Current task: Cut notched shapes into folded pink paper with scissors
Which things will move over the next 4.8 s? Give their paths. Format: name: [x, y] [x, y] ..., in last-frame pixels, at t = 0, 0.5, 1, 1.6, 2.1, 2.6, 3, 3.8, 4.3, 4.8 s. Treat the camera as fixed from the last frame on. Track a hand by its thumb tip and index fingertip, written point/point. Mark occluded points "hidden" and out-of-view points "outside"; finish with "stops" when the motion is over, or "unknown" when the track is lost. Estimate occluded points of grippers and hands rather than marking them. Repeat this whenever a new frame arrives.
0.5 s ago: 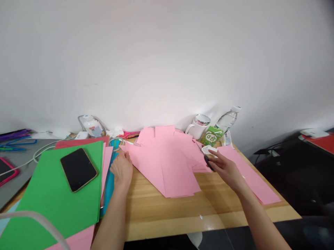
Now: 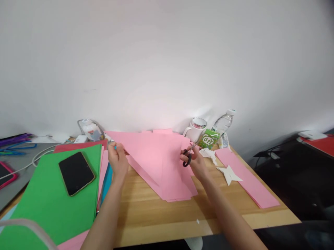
black-handled scissors: [188, 155] [191, 140] [182, 161] [181, 150] [157, 161] [171, 145] [171, 145] [160, 160] [159, 158] [155, 155]
pink paper sheet with a diagonal edge: [156, 157] [159, 141] [146, 133] [163, 131] [149, 121] [156, 126] [156, 125] [153, 125] [152, 128] [148, 124]
left hand: [119, 143]/[120, 147] [154, 146]/[154, 144] [141, 136]/[139, 131] [156, 133]/[154, 142] [141, 124]/[138, 134] [148, 126]/[145, 137] [149, 127]/[144, 138] [148, 130]/[137, 140] [148, 130]/[140, 140] [143, 129]/[132, 141]
right hand: [180, 157]/[187, 152] [183, 141]/[188, 139] [174, 155]/[179, 156] [165, 147]/[175, 145] [146, 170]/[150, 161] [158, 143]/[167, 142] [158, 141]/[165, 143] [148, 163]/[151, 154] [147, 163]/[150, 157] [143, 161]/[144, 156]

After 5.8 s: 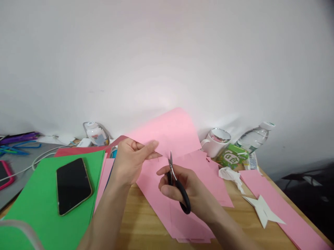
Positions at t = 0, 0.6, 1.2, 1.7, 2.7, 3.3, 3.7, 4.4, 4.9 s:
black-handled scissors: [175, 181] [176, 181] [175, 180] [175, 179] [177, 178] [177, 178] [178, 177] [175, 170] [174, 170]
pink paper sheet with a diagonal edge: [167, 134] [167, 133] [166, 133] [166, 133] [167, 134] [167, 133] [166, 132] [157, 128] [155, 129]
left hand: [160, 143]/[144, 163] [160, 143]/[148, 161] [160, 143]/[149, 160] [159, 143]/[146, 162] [161, 143]/[148, 161] [162, 143]/[145, 163] [163, 146]/[159, 156] [158, 143]/[151, 159] [156, 143]/[148, 160]
right hand: [160, 189]/[159, 178] [161, 189]/[159, 177] [161, 188]/[160, 178] [161, 185]/[161, 179] [161, 194]/[169, 176] [163, 192]/[172, 172] [164, 193]/[173, 173] [168, 177]/[170, 168] [169, 177]/[168, 166]

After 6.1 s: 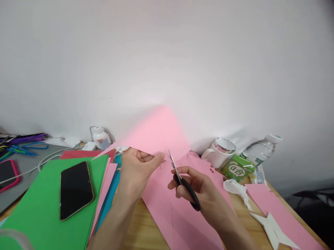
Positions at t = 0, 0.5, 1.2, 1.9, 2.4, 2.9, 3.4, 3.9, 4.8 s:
pink paper sheet with a diagonal edge: [158, 134] [160, 135] [160, 134] [161, 134] [166, 135] [168, 137] [166, 140] stops
left hand: [164, 155]/[159, 155] [165, 154]/[161, 159] [166, 157]/[162, 161] [166, 157]/[163, 162] [167, 155]/[164, 158] [169, 158]/[169, 162] [167, 158]/[170, 166] [166, 159]/[168, 168] [172, 158]/[167, 162]

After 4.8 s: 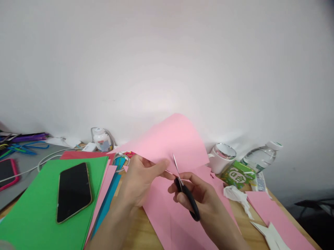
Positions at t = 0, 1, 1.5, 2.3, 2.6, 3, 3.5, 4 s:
left hand: [173, 162]/[168, 166] [170, 164]/[172, 165] [171, 165]/[173, 164] [173, 163]/[172, 164] [172, 157]/[166, 167] [171, 162]/[167, 181] [172, 162]/[174, 167] [172, 161]/[171, 177]
right hand: [174, 193]/[174, 184] [174, 193]/[175, 183] [175, 191]/[176, 184] [175, 192]/[176, 185] [174, 191]/[176, 184] [176, 191]/[176, 188] [176, 192]/[178, 189] [176, 193]/[179, 192]

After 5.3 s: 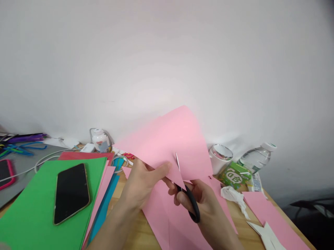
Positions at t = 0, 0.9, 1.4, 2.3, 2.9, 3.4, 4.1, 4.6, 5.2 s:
black-handled scissors: [185, 186] [186, 185] [186, 185] [186, 182] [186, 182] [186, 182] [182, 182] [182, 182] [198, 193]
pink paper sheet with a diagonal edge: [169, 144] [171, 145] [171, 145] [173, 146] [173, 145] [173, 145] [176, 151] [167, 146] [167, 142]
left hand: [173, 167]/[172, 188] [174, 171]/[172, 185] [173, 170]/[171, 187] [176, 170]/[178, 172] [177, 168]/[177, 175] [177, 167]/[178, 170] [177, 172]/[167, 166] [165, 155]/[163, 152] [168, 157]/[165, 155]
right hand: [174, 190]/[174, 184] [171, 193]/[168, 189] [170, 195]/[168, 194] [172, 194]/[170, 183] [172, 194]/[169, 184] [174, 193]/[173, 189] [173, 194]/[176, 186] [170, 192]/[171, 186] [207, 214]/[183, 172]

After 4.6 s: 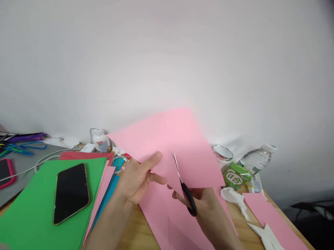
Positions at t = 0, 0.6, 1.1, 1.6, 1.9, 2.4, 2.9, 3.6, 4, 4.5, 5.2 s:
black-handled scissors: [182, 183] [198, 193] [194, 192] [190, 191] [192, 191] [192, 189] [194, 190] stops
pink paper sheet with a diagonal edge: [167, 146] [167, 143] [170, 144] [168, 144] [168, 144] [169, 145] [170, 144] [169, 144] [169, 144] [175, 147] [173, 146]
left hand: [166, 155]/[163, 152] [168, 157]/[165, 156] [163, 151]/[160, 142] unknown
right hand: [170, 193]/[171, 186] [207, 215]/[183, 172] [198, 210]/[178, 179] [181, 200]/[170, 180] [184, 201]/[172, 177] [180, 201]/[174, 182] [178, 204]/[174, 183] [175, 201]/[174, 185] [176, 201]/[174, 186] [175, 203]/[176, 181] [175, 203]/[177, 181]

